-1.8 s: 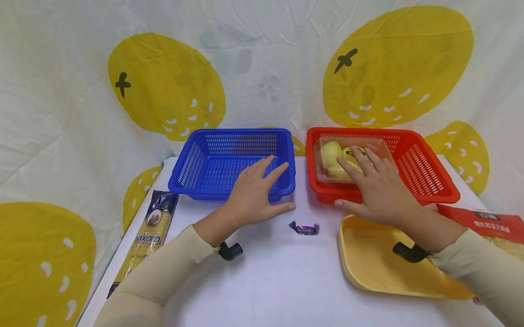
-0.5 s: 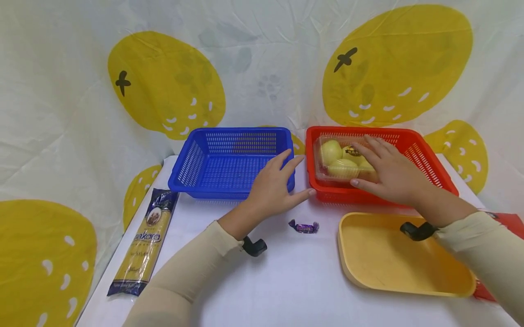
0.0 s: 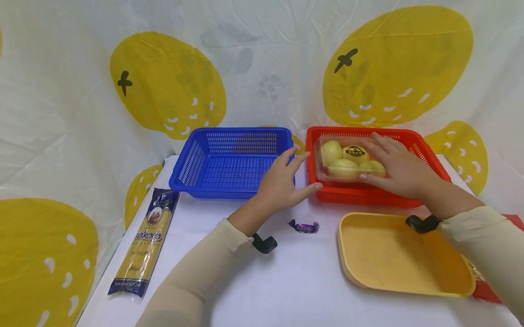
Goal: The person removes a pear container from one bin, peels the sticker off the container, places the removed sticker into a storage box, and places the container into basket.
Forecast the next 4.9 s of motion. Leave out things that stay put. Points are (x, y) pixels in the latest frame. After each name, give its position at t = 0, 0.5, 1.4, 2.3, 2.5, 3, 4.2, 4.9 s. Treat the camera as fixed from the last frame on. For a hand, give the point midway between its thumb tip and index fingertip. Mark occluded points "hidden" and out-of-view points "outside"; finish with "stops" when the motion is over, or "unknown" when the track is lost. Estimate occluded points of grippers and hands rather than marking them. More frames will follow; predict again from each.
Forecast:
left hand: (320, 169) (329, 165) (337, 165) (329, 169) (328, 170) (326, 173) stops
right hand: (366, 161) (376, 154) (385, 146) (393, 138) (394, 139) (395, 140) (387, 145) (382, 148)

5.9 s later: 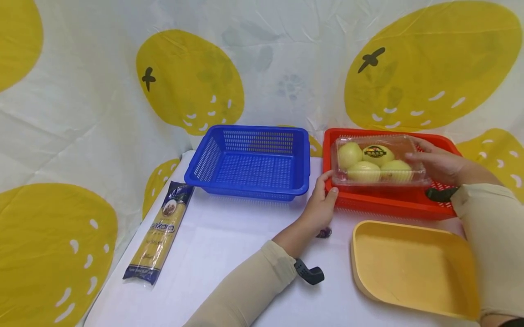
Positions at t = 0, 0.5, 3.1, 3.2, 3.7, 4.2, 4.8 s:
clear plastic container of pears: (379, 161) hidden (374, 183) (369, 186) (339, 202) (305, 218) (272, 230)
black and gold sticker: (375, 152) hidden (372, 166) (367, 170) (335, 186) (303, 201) (272, 216)
left hand: (342, 178) (342, 178) (314, 156) (310, 157) (288, 165) (263, 179) (237, 195)

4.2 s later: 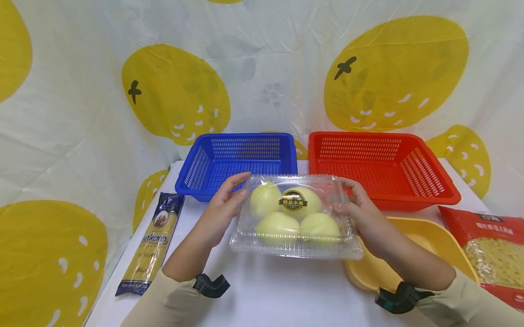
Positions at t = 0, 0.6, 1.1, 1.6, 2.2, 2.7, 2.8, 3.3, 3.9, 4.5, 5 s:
clear plastic container of pears: (296, 216) (266, 230) (242, 236) (230, 236) stops
black and gold sticker: (293, 201) (264, 217) (243, 225) (231, 225) stops
left hand: (254, 182) (229, 199) (210, 208) (203, 208) stops
right hand: (341, 193) (311, 208) (286, 215) (273, 219) (267, 214) (267, 214) (267, 214) (257, 224) (246, 229) (235, 225) (230, 222)

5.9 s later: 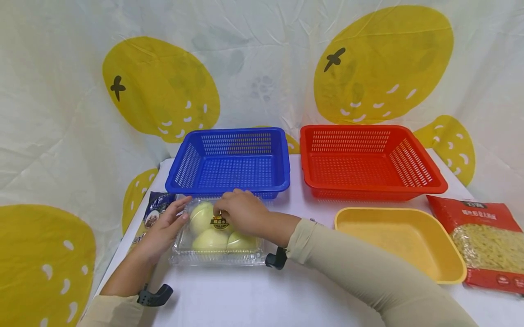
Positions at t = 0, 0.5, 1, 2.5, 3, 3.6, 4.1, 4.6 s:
black and gold sticker: (219, 221) (220, 221) (223, 224) (270, 230) (303, 234) (352, 239) (374, 247) (381, 254)
right hand: (222, 218) (221, 219) (225, 221) (274, 222) (306, 225) (356, 230) (377, 241) (385, 248)

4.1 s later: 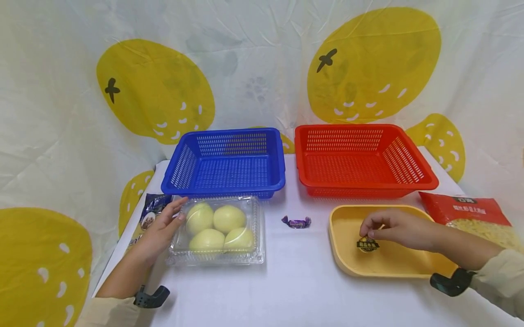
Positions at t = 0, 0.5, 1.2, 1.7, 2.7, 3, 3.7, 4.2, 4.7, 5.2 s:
left hand: (189, 206) (189, 206) (189, 206) (189, 205) (167, 190) (163, 186) (167, 180) (170, 177) stops
right hand: (371, 238) (379, 245) (379, 249) (374, 249) (336, 243) (317, 241) (271, 225) (257, 215) (257, 209) (254, 206)

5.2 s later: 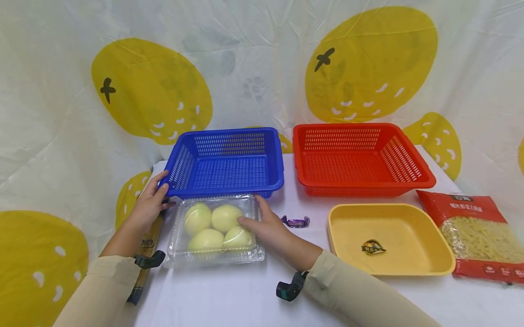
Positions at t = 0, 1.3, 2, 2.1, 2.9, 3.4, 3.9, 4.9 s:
clear plastic container of pears: (217, 230) (215, 232) (217, 233) (218, 234) (221, 206) (224, 181) (225, 165) (224, 153)
right hand: (253, 206) (252, 208) (256, 206) (256, 205) (264, 175) (266, 155) (266, 140) (258, 132)

